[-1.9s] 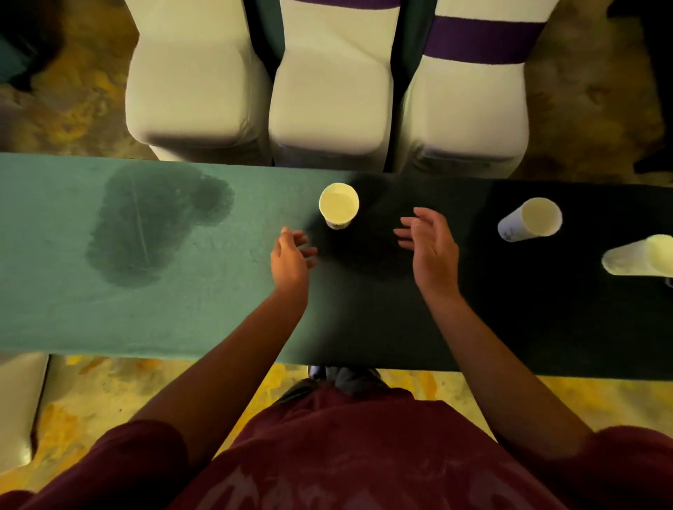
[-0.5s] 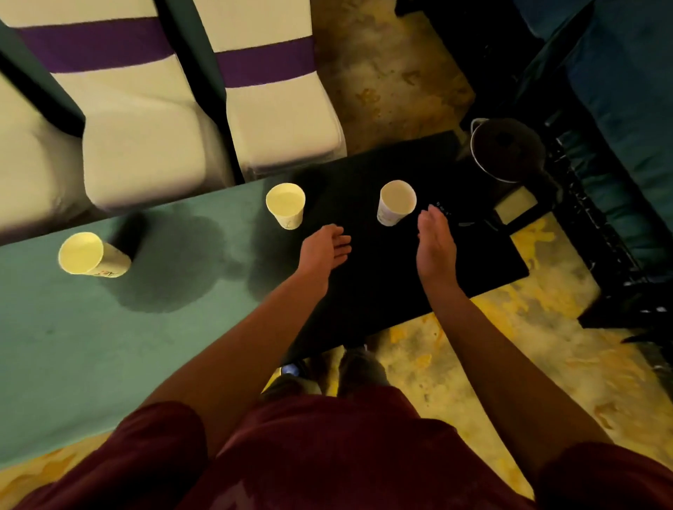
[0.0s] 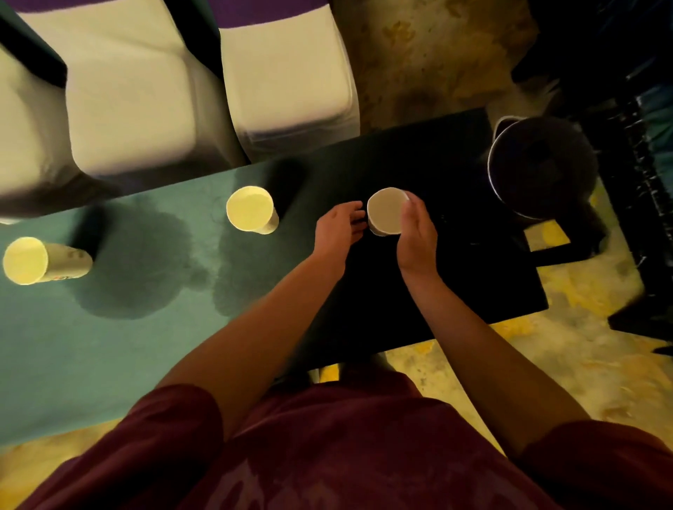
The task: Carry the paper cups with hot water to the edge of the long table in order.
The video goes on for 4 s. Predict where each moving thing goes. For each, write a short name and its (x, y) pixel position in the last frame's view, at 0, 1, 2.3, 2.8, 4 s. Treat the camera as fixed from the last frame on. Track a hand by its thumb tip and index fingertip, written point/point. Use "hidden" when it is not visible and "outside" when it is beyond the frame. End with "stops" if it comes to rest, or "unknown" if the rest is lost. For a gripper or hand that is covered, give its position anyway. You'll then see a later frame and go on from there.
white paper cup: (387, 212) (339, 222) outside outside outside
left hand: (352, 211)/(363, 208) (329, 209)/(348, 202) outside outside outside
right hand: (406, 202)/(400, 193) (350, 192)/(323, 184) outside outside outside

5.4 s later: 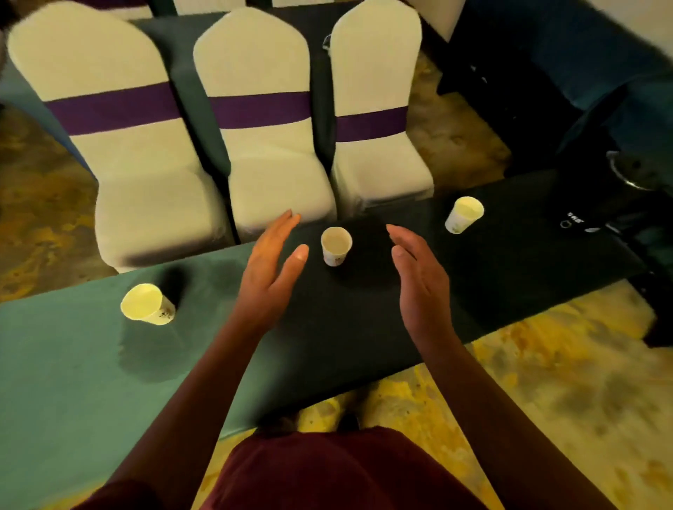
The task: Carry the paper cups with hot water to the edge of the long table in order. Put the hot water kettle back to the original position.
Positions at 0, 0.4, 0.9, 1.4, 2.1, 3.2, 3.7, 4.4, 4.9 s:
black electric kettle: (610, 193) (610, 193) (610, 193) (610, 193) (610, 193) (624, 181) (617, 185) (625, 183) outside
left hand: (302, 247)/(295, 214) (422, 238)/(417, 205) (636, 211)/(618, 172) outside (625, 152)/(611, 147) (615, 145)/(619, 158) (620, 149)/(617, 149) (626, 143)/(630, 147) outside
right hand: (398, 248)/(389, 223) (555, 284)/(551, 256) outside outside outside (672, 185)/(669, 196) (667, 187)/(663, 196) outside outside

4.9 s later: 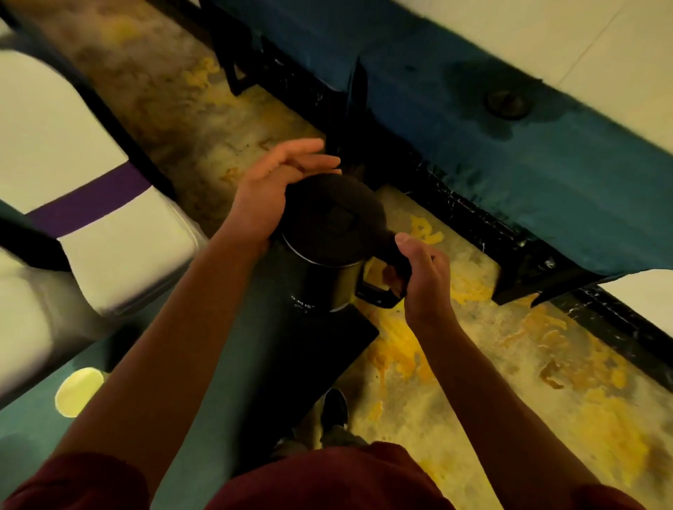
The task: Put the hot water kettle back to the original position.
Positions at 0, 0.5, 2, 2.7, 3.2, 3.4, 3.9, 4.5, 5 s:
black electric kettle: (329, 242) (423, 251) (620, 148) (581, 46) (554, 22) (553, 28) (540, 40) (543, 55) (550, 58)
left hand: (299, 177)/(322, 153) (437, 80)/(480, 97) outside outside outside outside outside (555, 5)/(560, 11) outside/(571, 13)
right hand: (396, 237)/(394, 276) (584, 248)/(543, 310) outside outside outside/(617, 2) outside/(611, 8) (588, 20)/(579, 34) (589, 31)/(574, 57) (592, 42)/(577, 63)

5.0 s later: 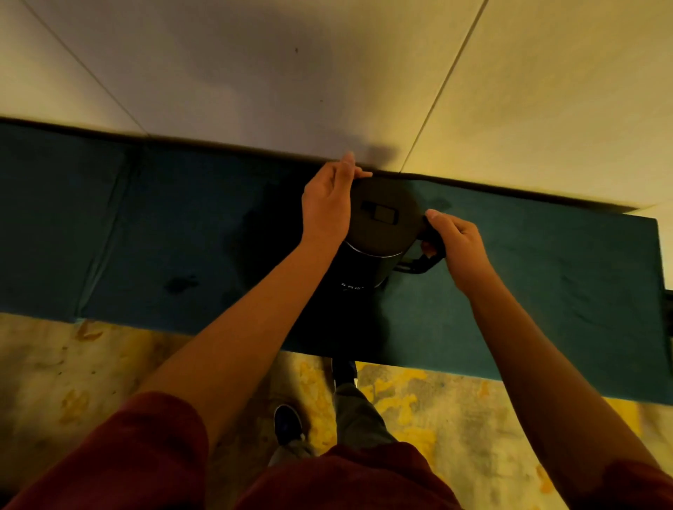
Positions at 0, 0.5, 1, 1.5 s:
black electric kettle: (374, 231) (364, 245) (364, 248) (363, 257)
left hand: (348, 158)/(367, 176) (338, 183)/(351, 191) (335, 197)/(346, 195) (342, 215)/(337, 214)
right hand: (429, 210)/(421, 237) (411, 228)/(413, 255) stops

